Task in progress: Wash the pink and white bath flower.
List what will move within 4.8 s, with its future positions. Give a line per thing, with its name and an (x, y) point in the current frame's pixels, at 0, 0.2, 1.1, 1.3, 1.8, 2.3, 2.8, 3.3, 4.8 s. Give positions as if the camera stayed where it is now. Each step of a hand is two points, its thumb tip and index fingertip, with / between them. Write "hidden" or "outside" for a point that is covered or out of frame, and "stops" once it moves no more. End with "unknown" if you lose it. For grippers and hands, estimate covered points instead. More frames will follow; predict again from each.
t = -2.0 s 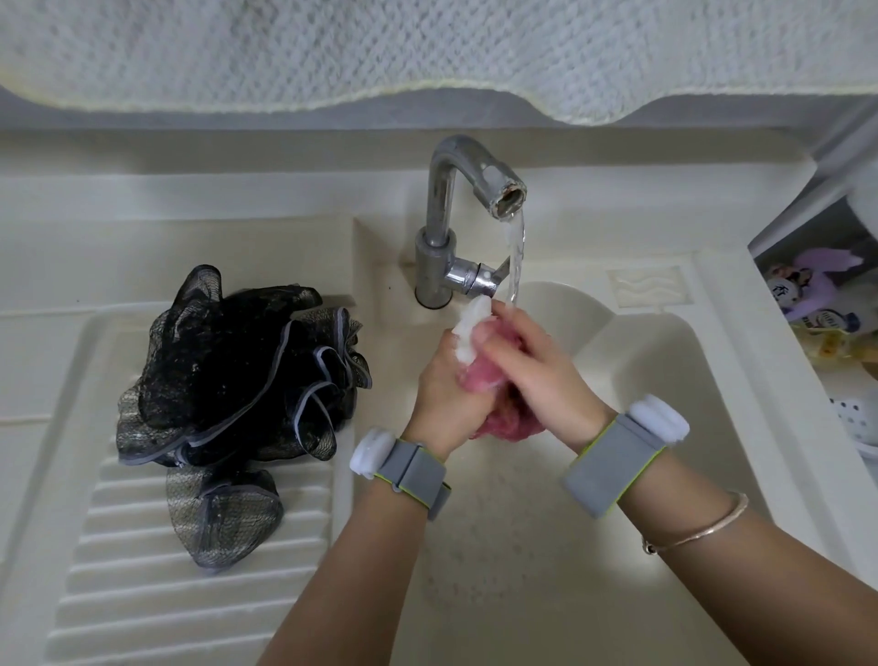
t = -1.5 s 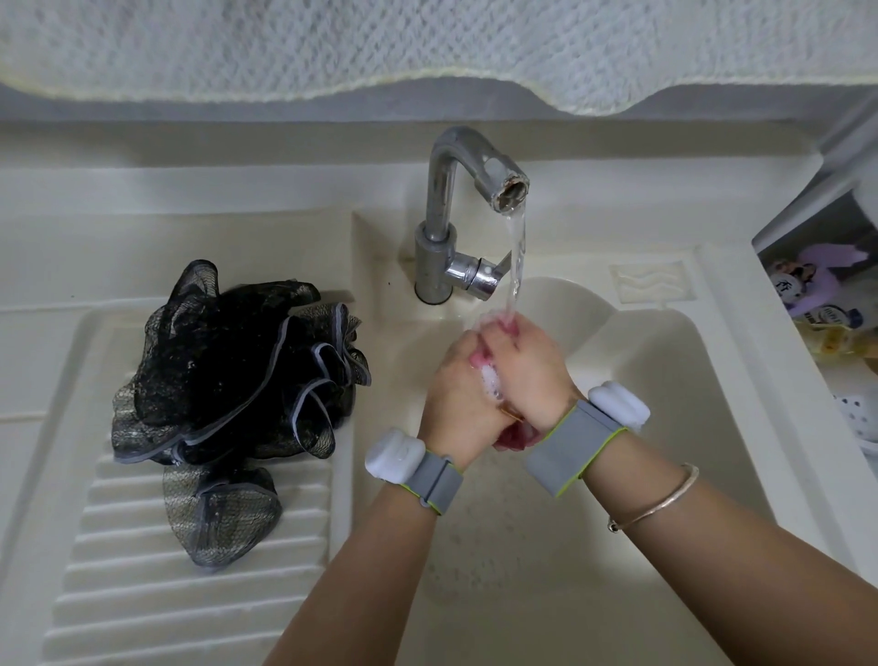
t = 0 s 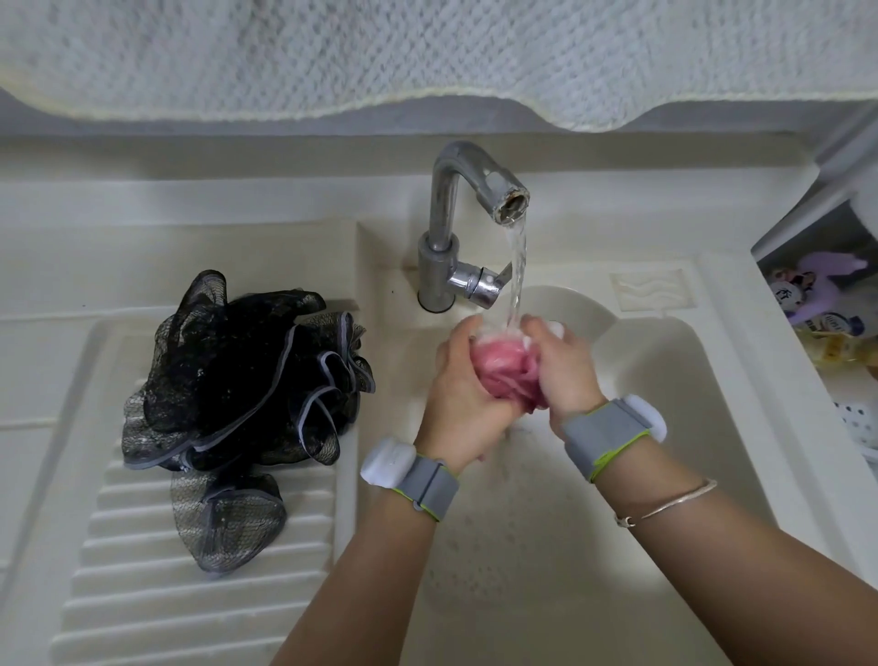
pink and white bath flower: (509, 365) (519, 370) (506, 386) (508, 392) (499, 369) (496, 365) (506, 375) (510, 367) (503, 358)
left hand: (535, 403)/(491, 318) (555, 409)/(514, 346) (527, 386)/(517, 358) (530, 401)/(505, 362) (538, 376)/(508, 341) (497, 386)/(498, 376) (524, 402)/(492, 357) (526, 382)/(496, 336) (524, 387)/(492, 360)
right hand: (517, 315)/(519, 339) (542, 317)/(533, 331) (478, 332)/(492, 347) (507, 333)/(500, 366) (518, 325)/(495, 337) (445, 349)/(467, 339) (500, 331)/(487, 350) (519, 313)/(509, 301) (502, 345)/(504, 297)

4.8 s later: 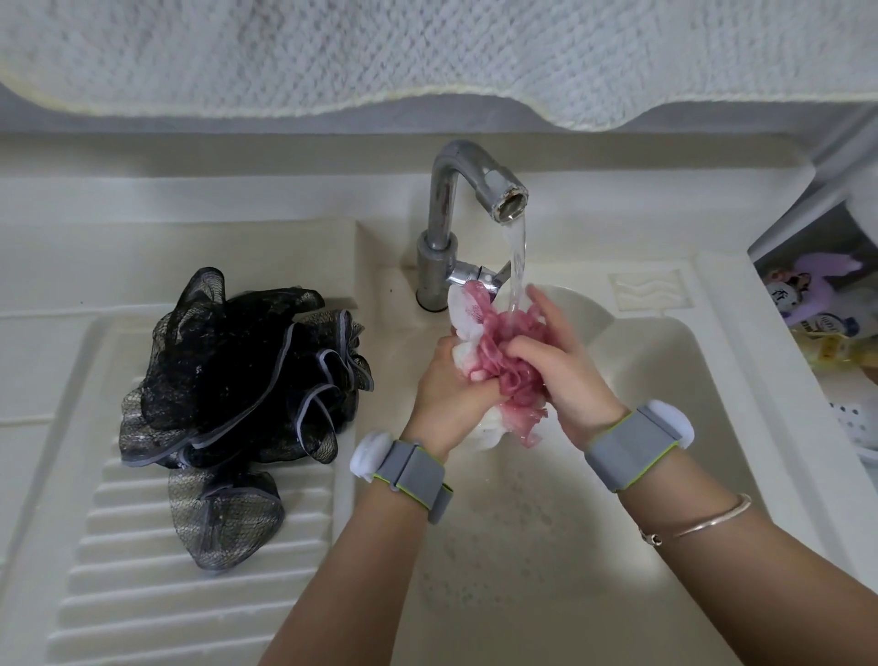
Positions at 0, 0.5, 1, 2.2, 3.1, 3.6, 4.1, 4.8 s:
pink and white bath flower: (502, 357) (504, 376) (510, 389) (504, 385) (500, 365) (496, 378) (510, 355) (492, 359)
left hand: (523, 386)/(491, 359) (524, 388)/(505, 350) (527, 399)/(503, 362) (515, 390)/(516, 371) (530, 370)/(508, 355) (501, 376)/(510, 367) (540, 394)/(486, 315) (503, 376)/(491, 346)
right hand: (501, 344)/(503, 297) (460, 334)/(477, 350) (500, 330)/(500, 365) (470, 327)/(482, 348) (490, 344)/(488, 313) (471, 343)/(479, 344) (523, 310)/(511, 325) (449, 353)/(476, 341)

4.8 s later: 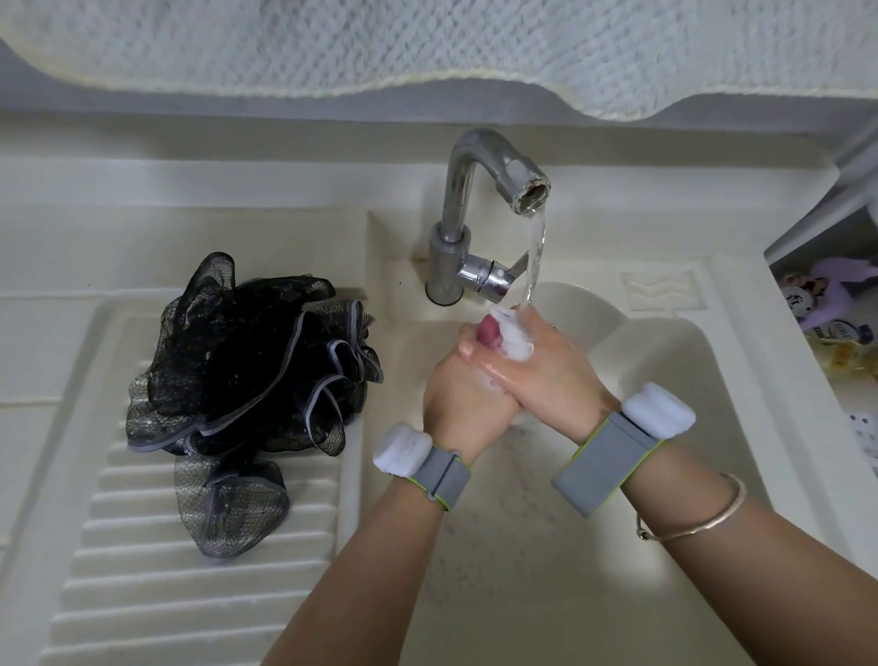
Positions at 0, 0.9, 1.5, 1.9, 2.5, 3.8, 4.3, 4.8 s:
pink and white bath flower: (503, 354) (521, 357) (507, 353) (516, 356) (524, 360) (503, 349) (506, 366) (523, 361)
left hand: (514, 371)/(501, 341) (561, 402)/(517, 327) (534, 375)/(511, 345) (541, 380)/(501, 335) (539, 379)/(504, 337) (534, 368)/(523, 366) (520, 364)/(510, 349) (551, 398)/(521, 332)
right hand: (461, 347)/(487, 336) (520, 325)/(498, 357) (468, 336)/(492, 327) (510, 301)/(500, 340) (513, 320)/(521, 298) (464, 363)/(477, 306) (477, 330)/(483, 339) (520, 321)/(518, 324)

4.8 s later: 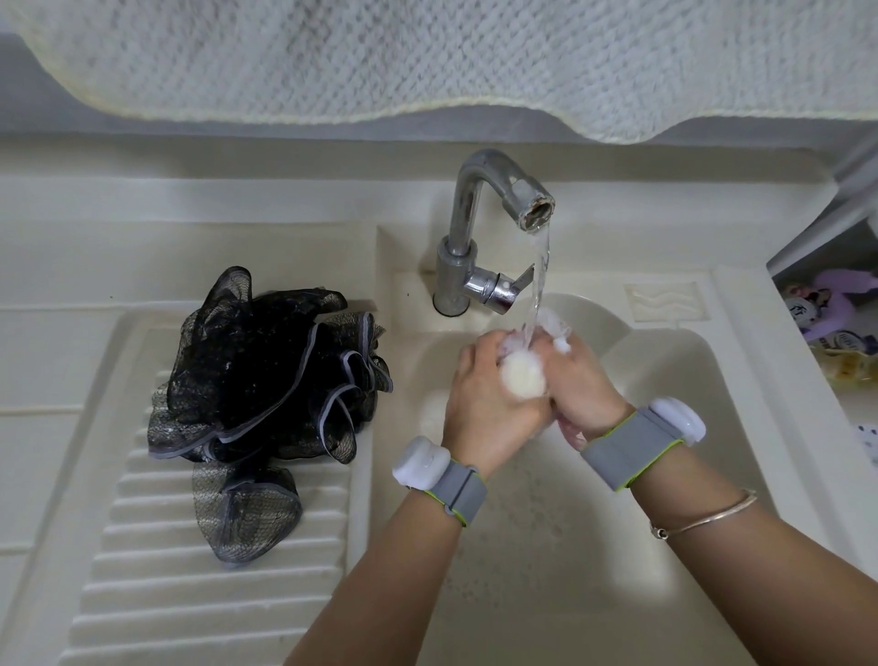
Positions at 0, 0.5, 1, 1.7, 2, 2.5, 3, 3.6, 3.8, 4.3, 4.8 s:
pink and white bath flower: (528, 371) (527, 368) (517, 376) (529, 370) (524, 378) (518, 379) (536, 374) (505, 360) (516, 371) (515, 381) (515, 382)
left hand: (556, 407)/(527, 343) (537, 396)/(515, 328) (532, 384)/(514, 347) (576, 417)/(509, 327) (553, 412)/(522, 356) (527, 394)/(515, 367) (559, 409)/(521, 342) (535, 378)/(526, 374) (520, 395)/(528, 364) (522, 374)/(516, 367) (520, 382)/(516, 372)
right hand: (526, 332)/(524, 335) (534, 329)/(527, 324) (470, 338)/(488, 341) (535, 324)/(516, 345) (511, 328)/(514, 317) (482, 352)/(505, 351) (539, 321)/(533, 341) (460, 372)/(480, 340) (476, 348)/(508, 350) (514, 339)/(508, 365) (506, 342)/(501, 364)

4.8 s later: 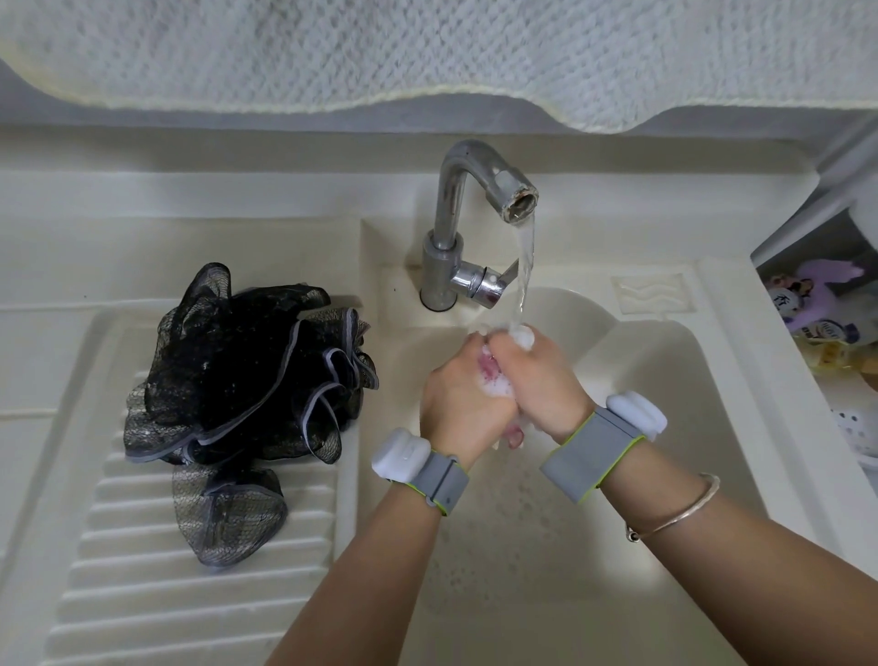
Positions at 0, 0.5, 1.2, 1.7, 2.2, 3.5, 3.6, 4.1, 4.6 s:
pink and white bath flower: (502, 376) (519, 356) (505, 362) (508, 380) (520, 355) (513, 383) (516, 387) (521, 356) (503, 375)
left hand: (508, 376)/(503, 365) (542, 399)/(508, 315) (508, 380)/(504, 369) (500, 385)/(497, 378) (531, 394)/(498, 313) (512, 374)/(505, 347) (513, 380)/(507, 355) (566, 401)/(528, 310) (503, 358)/(499, 360)
right hand: (493, 336)/(488, 358) (534, 314)/(532, 336) (463, 348)/(480, 342) (496, 332)/(499, 361) (528, 304)/(518, 324) (483, 314)/(479, 350) (488, 314)/(487, 353) (529, 308)/(523, 344) (471, 365)/(476, 342)

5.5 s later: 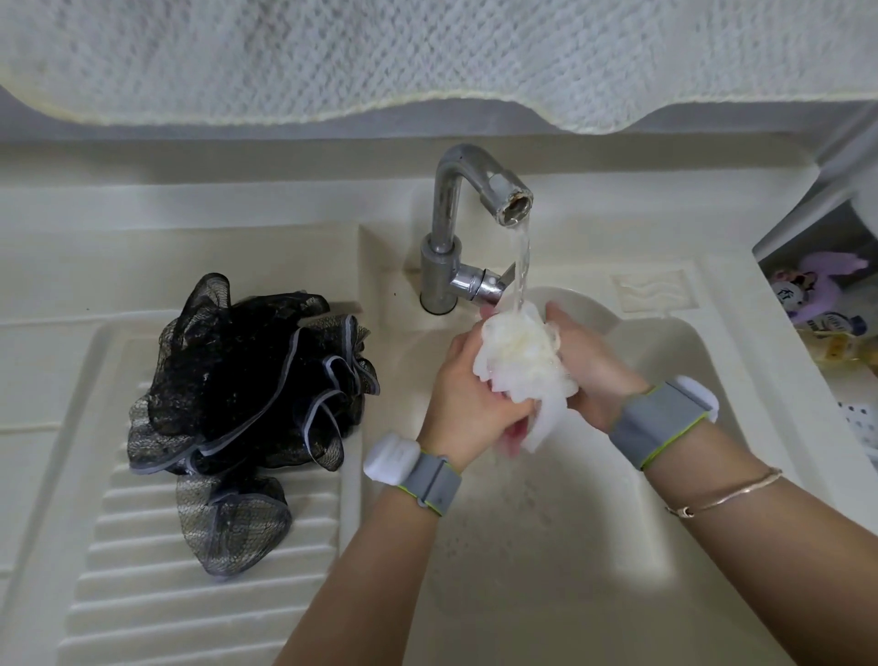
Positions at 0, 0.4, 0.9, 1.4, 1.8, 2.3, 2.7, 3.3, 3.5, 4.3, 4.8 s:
pink and white bath flower: (523, 365) (502, 371) (508, 387) (509, 371) (488, 358) (500, 367) (503, 357) (499, 363) (502, 372) (504, 369) (502, 380)
left hand: (534, 392)/(510, 336) (509, 391)/(499, 379) (536, 386)/(510, 340) (531, 395)/(511, 334) (506, 367)/(488, 348) (518, 377)/(493, 347) (544, 400)/(467, 297) (519, 377)/(504, 338) (522, 383)/(511, 341) (521, 386)/(499, 347) (522, 387)/(526, 358)
right hand: (538, 305)/(504, 334) (462, 354)/(482, 331) (501, 333)/(504, 349) (513, 343)/(507, 328) (449, 365)/(471, 331) (480, 329)/(475, 335) (518, 300)/(502, 335) (455, 356)/(478, 334) (473, 322)/(481, 338) (499, 335)/(493, 302) (472, 336)/(477, 349)

